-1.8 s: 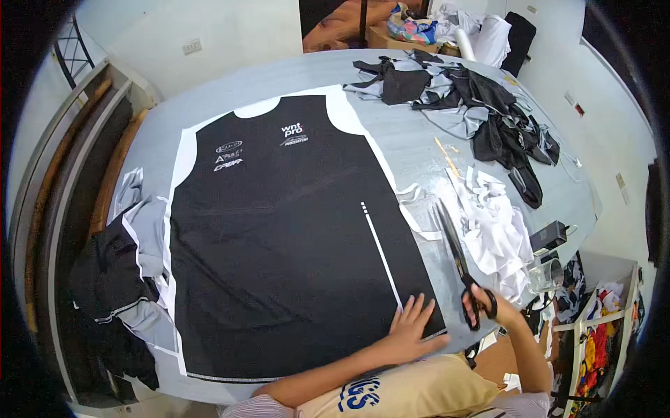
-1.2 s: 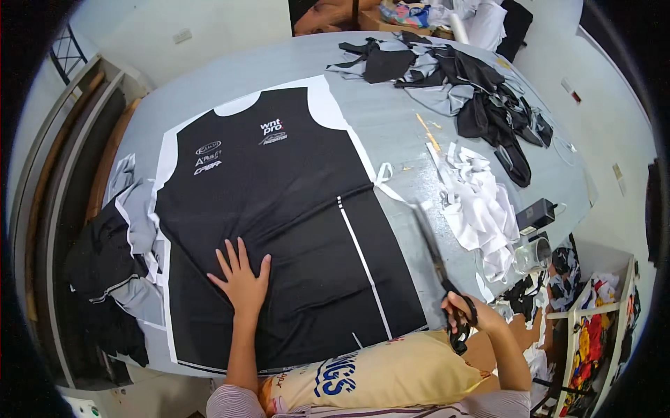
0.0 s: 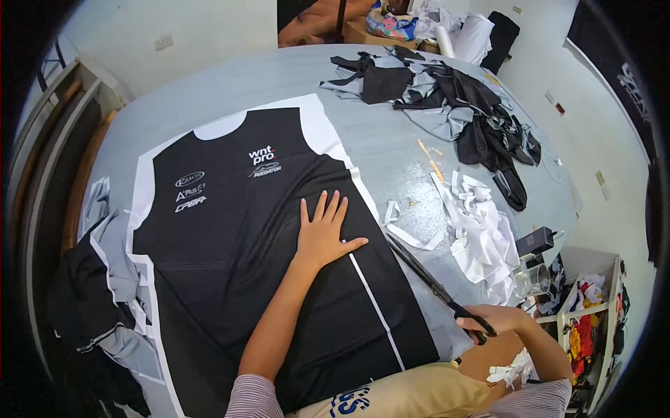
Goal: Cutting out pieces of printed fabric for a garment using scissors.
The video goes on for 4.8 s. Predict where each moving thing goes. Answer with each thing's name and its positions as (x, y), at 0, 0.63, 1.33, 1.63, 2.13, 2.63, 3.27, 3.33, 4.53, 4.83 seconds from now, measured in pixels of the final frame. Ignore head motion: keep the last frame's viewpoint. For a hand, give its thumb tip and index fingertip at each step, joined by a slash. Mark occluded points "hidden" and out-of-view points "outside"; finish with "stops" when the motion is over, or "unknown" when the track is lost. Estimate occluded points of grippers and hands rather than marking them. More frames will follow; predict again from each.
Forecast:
large black tailor's scissors: (440, 292) (407, 265) (408, 274) (407, 272) (404, 266) (401, 259) (396, 250) (392, 248) (383, 229) (384, 229)
right hand: (456, 321)/(465, 332) (413, 299)/(429, 313) (410, 304)/(426, 319) (408, 300)/(423, 316) (407, 294)/(423, 310) (405, 286)/(416, 302) (400, 271)/(414, 298) (398, 270)/(411, 296) (381, 249)/(400, 281) (381, 248)/(402, 274)

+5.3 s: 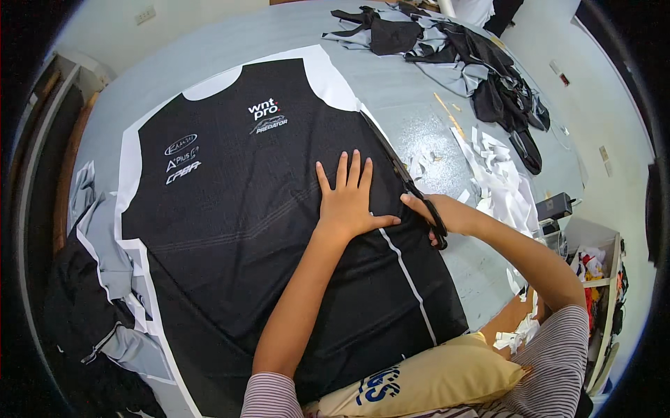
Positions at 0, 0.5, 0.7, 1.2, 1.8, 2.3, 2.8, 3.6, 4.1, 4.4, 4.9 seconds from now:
large black tailor's scissors: (404, 177) (399, 168) (400, 168) (469, 234) (467, 311) (464, 317) (463, 314) (464, 312) (461, 313) (459, 314) (478, 318)
black printed shirt panel with white border: hidden hidden hidden (274, 245) (288, 282) (288, 279) (288, 276) hidden hidden hidden (283, 274)
right hand: (402, 193)/(420, 224) (393, 187)/(418, 215) (397, 188)/(418, 212) (472, 270)/(478, 277) (482, 355)/(481, 349) (485, 351)/(486, 341) (480, 350)/(493, 332) (481, 344)/(490, 335) (479, 346)/(484, 338) (477, 348)/(479, 339) (507, 343)/(508, 335)

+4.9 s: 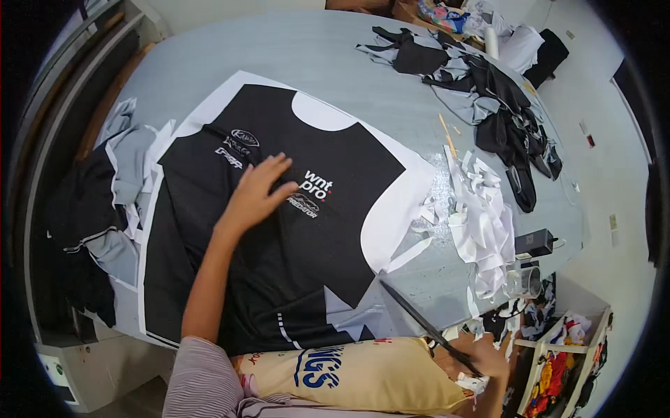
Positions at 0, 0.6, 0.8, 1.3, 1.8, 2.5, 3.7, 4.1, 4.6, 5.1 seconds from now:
large black tailor's scissors: (430, 329) (427, 182) (459, 201) (439, 236) (404, 293) (419, 280) (379, 278) stops
black printed shirt panel with white border: (262, 222) (262, 227) (255, 230) (245, 243) (243, 236) (247, 230) stops
left hand: (296, 190)/(291, 162) (279, 169)/(268, 144) (275, 179)/(263, 152) (247, 153)/(223, 139) (342, 247)/(333, 194) (346, 254)/(330, 197) (346, 256)/(328, 191) unknown
right hand: (454, 364)/(457, 357) (409, 214)/(410, 226) (436, 218)/(427, 229) (432, 258)/(428, 268) (415, 330)/(420, 331) (442, 310)/(454, 316) (390, 312)/(403, 325) (389, 313)/(404, 323) (388, 313)/(407, 325) (390, 317)/(411, 322)

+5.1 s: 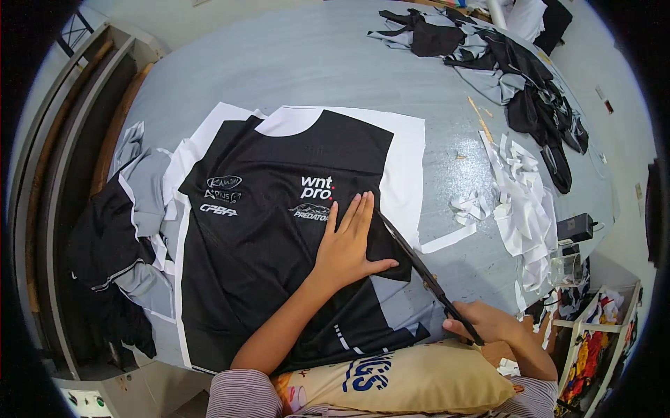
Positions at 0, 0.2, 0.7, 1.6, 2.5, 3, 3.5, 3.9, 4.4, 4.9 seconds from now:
large black tailor's scissors: (432, 284) (430, 283) (429, 281) (429, 281) (436, 284) (437, 269) (418, 260) stops
right hand: (442, 324)/(460, 324) (439, 326)/(460, 323) (436, 324)/(457, 323) (437, 324)/(456, 324) (441, 318)/(460, 321) (455, 306)/(472, 312) (426, 302)/(450, 309) (427, 299)/(447, 308) (426, 302)/(447, 313) (425, 304)/(442, 315)

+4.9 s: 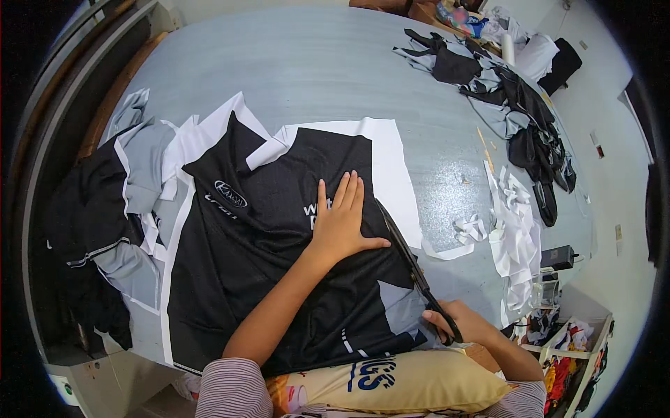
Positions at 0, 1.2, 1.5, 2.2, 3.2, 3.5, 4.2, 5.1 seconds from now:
large black tailor's scissors: (418, 275) (405, 260) (405, 259) (404, 254) (395, 234) (393, 233) (385, 223) (379, 212)
right hand: (424, 314)/(435, 326) (405, 291)/(419, 311) (405, 294)/(417, 311) (405, 291)/(417, 306) (396, 266)/(409, 286) (395, 267)/(407, 285) (386, 263)/(397, 276) (381, 243)/(390, 262)

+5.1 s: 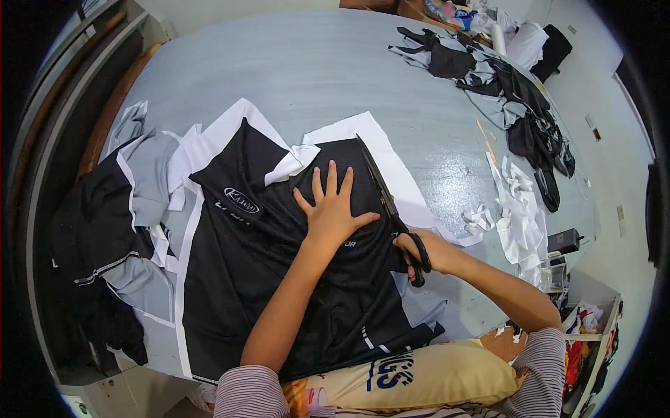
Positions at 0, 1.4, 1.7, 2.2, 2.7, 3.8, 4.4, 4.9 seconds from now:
large black tailor's scissors: (390, 209) (429, 244) (465, 263) (487, 268) (475, 287) (465, 298) (461, 298) (473, 290)
black printed shirt panel with white border: hidden (282, 242) (319, 241) (290, 230) (265, 220) (272, 222) stops
right hand: (395, 240)/(404, 258) (430, 267)/(426, 279) (459, 301)/(456, 311) (475, 300)/(471, 308) (474, 325)/(476, 330) (475, 331)/(475, 340) (468, 332)/(472, 337) (481, 320)/(484, 332)

